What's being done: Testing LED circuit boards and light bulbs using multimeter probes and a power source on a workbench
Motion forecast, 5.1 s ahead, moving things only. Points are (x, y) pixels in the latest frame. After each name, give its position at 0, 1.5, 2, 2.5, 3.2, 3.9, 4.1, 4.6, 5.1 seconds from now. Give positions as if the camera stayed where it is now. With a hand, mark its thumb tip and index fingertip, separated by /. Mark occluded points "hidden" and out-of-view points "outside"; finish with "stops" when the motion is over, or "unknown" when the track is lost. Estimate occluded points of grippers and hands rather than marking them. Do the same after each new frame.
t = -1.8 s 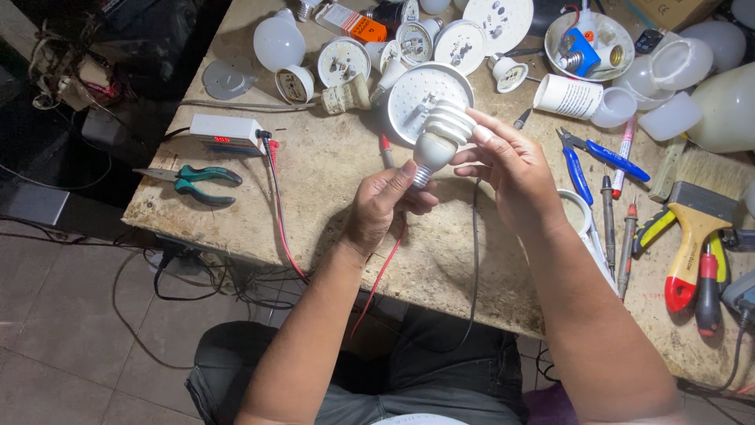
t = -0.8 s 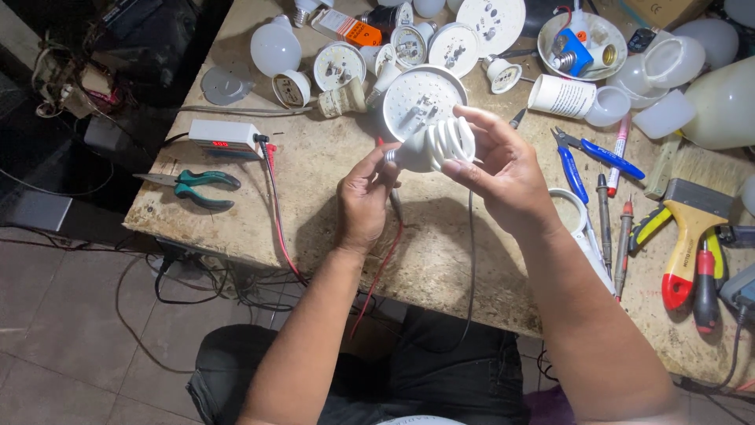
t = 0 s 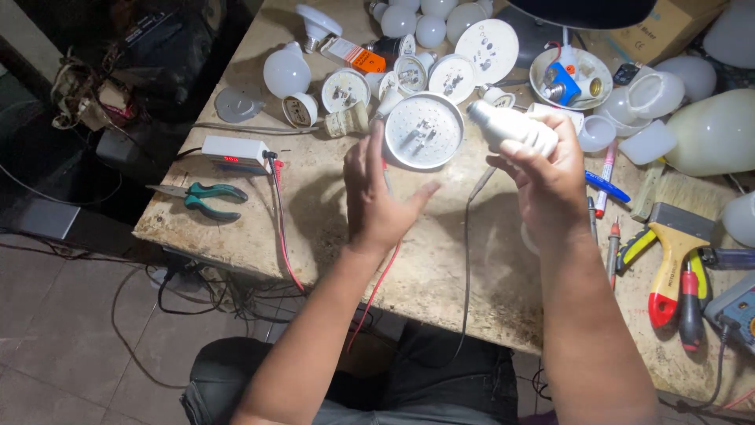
white spiral CFL bulb: (514, 129) (524, 126) (484, 154) (465, 162) (468, 159) (463, 154) stops
large LED bulb with exposed round board: (423, 131) (444, 76) stops
beige corded lamp socket: (347, 122) (356, 123) (431, 143) (424, 150) (427, 149) stops
left hand: (436, 183)/(377, 120) (342, 135)/(350, 109) (419, 142)/(436, 129) (428, 154)/(433, 134) (427, 155)/(435, 135) (410, 142)/(430, 127) stops
right hand: (502, 144)/(524, 116) (537, 147)/(526, 119) (475, 178)/(493, 136) (456, 182)/(468, 145) (452, 165)/(470, 142) (476, 146)/(472, 139) (467, 157)/(476, 126) (459, 162)/(477, 123) (473, 149)/(479, 132)

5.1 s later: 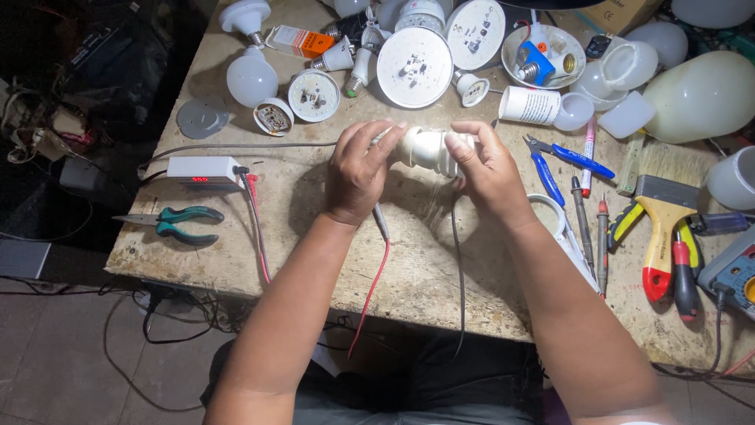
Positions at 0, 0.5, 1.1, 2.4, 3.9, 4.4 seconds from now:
white spiral CFL bulb: (441, 151) (440, 149) (454, 148) (443, 149) (433, 118) (433, 137)
beige corded lamp socket: (402, 144) (399, 144) (403, 146) (400, 144) (388, 131) (390, 139)
left hand: (386, 140)/(406, 126) (386, 139)/(405, 126) (390, 142)/(395, 129) (396, 145)/(396, 126) (395, 147)/(378, 116) (390, 147)/(378, 129)
right hand: (451, 142)/(455, 123) (439, 156)/(448, 123) (451, 146)/(452, 137) (439, 149)/(443, 139) (456, 140)/(458, 123) (433, 163)/(450, 120)

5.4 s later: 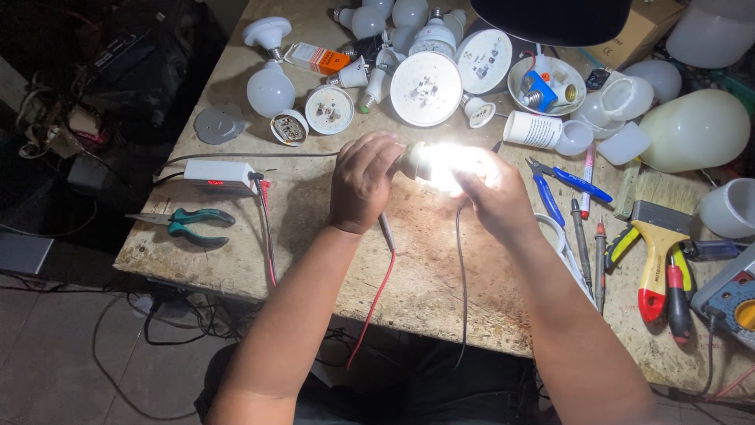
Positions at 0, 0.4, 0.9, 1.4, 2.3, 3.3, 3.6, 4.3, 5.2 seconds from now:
white spiral CFL bulb: (451, 165) (447, 161) (445, 160) (444, 163) (446, 161) (448, 164) (445, 164) (450, 163) (367, 83)
beige corded lamp socket: (408, 159) (406, 157) (404, 155) (404, 157) (406, 158) (406, 159) (406, 156) (407, 159) (356, 127)
left hand: (407, 157)/(402, 148) (398, 152)/(397, 148) (394, 149)/(396, 147) (395, 152)/(397, 148) (399, 155)/(401, 147) (398, 153)/(400, 151) (398, 152)/(400, 150) (396, 154)/(400, 155) (370, 141)/(340, 126)
right hand: (451, 169)/(449, 164) (486, 153)/(465, 146) (483, 154)/(462, 145) (476, 152)/(457, 146) (444, 184)/(450, 146) (453, 170)/(449, 176) (439, 187)/(449, 151) (450, 175)/(452, 162) (461, 156)/(448, 161)

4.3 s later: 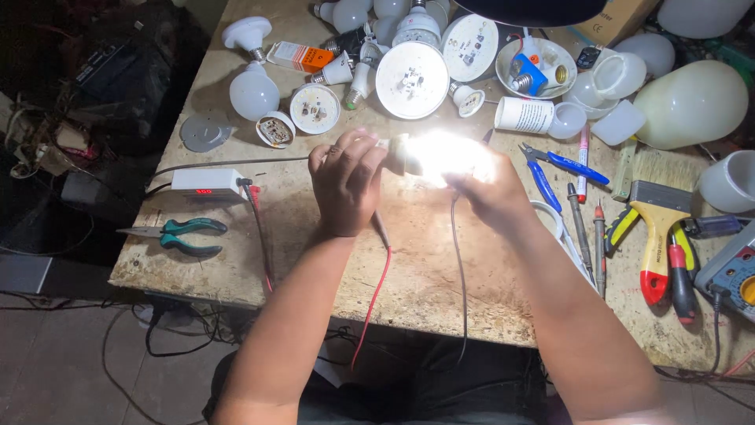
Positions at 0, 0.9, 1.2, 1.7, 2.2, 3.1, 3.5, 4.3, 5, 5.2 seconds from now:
white spiral CFL bulb: (439, 156) (349, 79) (346, 75) (361, 73) (470, 134) (458, 150) (464, 156) (443, 132) (356, 66) (364, 69)
beige corded lamp socket: (394, 155) (341, 125) (338, 121) (346, 121) (428, 153) (419, 149) (421, 155) (402, 137) (345, 111) (348, 111)
test probe with red lead: (374, 226) (374, 226) (374, 226) (367, 191) (337, 161) stops
left hand: (382, 151)/(386, 152) (357, 138)/(325, 126) (354, 135)/(324, 126) (361, 135)/(329, 123) (430, 167)/(414, 139) (405, 148)/(413, 129) (408, 152)/(418, 137) (392, 141)/(389, 119) (359, 123)/(327, 114) (358, 124)/(329, 112)
right hand: (439, 169)/(441, 155) (449, 149)/(437, 154) (404, 208)/(402, 187) (388, 216)/(384, 211) (456, 142)/(476, 112) (427, 169)/(448, 134) (433, 176)/(453, 142) (480, 135)/(480, 119) (459, 143)/(460, 131) (461, 143)/(461, 131)

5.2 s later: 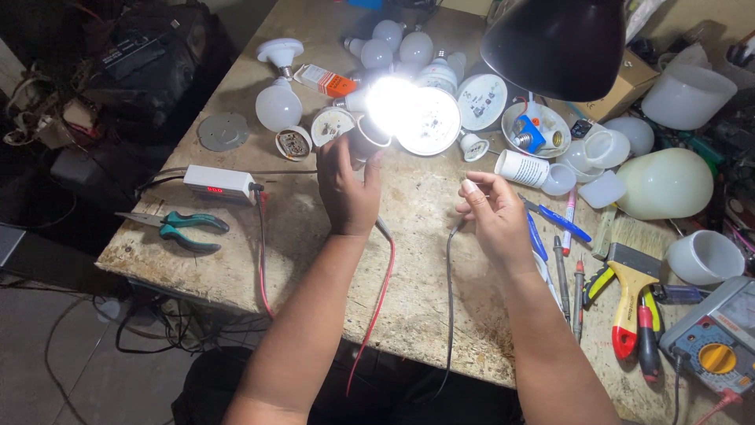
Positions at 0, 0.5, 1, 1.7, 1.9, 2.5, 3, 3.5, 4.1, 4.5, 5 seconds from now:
white spiral CFL bulb: (390, 104) (441, 181) (462, 197) (458, 193) (460, 191) stops
beige corded lamp socket: (369, 138) (406, 173) (422, 184) (423, 184) (421, 180) stops
left hand: (376, 152)/(351, 136) (396, 164)/(399, 157) (407, 176)/(420, 171) (408, 178)/(421, 169) (416, 176)/(421, 168) (410, 175)/(423, 164) (416, 176)/(421, 165) (418, 176)/(420, 164) (403, 176)/(423, 163) (416, 172)/(421, 165) (414, 171)/(418, 165)
right hand: (468, 184)/(469, 173) (475, 184)/(472, 172) (457, 213)/(463, 174) (463, 205)/(467, 184) (461, 208)/(471, 173) (446, 214)/(466, 174) (492, 182)/(486, 167) (475, 189)/(469, 175) (460, 203)/(468, 174) (476, 186)/(471, 179) (493, 176)/(478, 173)

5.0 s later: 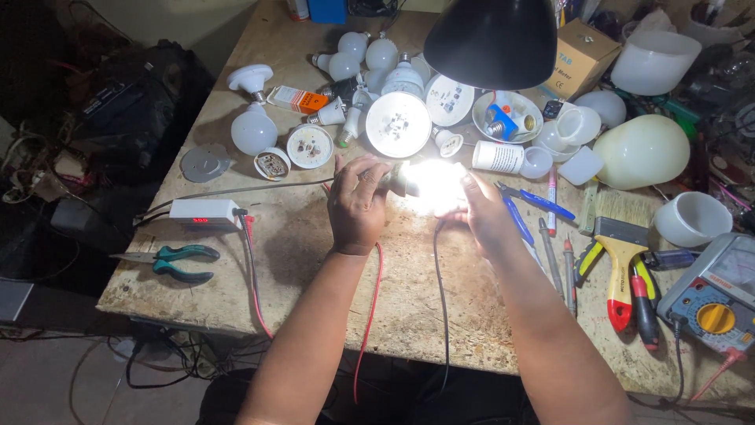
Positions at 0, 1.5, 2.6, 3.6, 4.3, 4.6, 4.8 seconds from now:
white spiral CFL bulb: (433, 183) (433, 187) (444, 186) stops
right hand: (463, 170)/(451, 167) (447, 180)/(442, 171) (425, 198)/(439, 170) (426, 199)/(438, 170) (416, 201)/(430, 177) (458, 174)/(444, 170) (468, 167)/(448, 164)

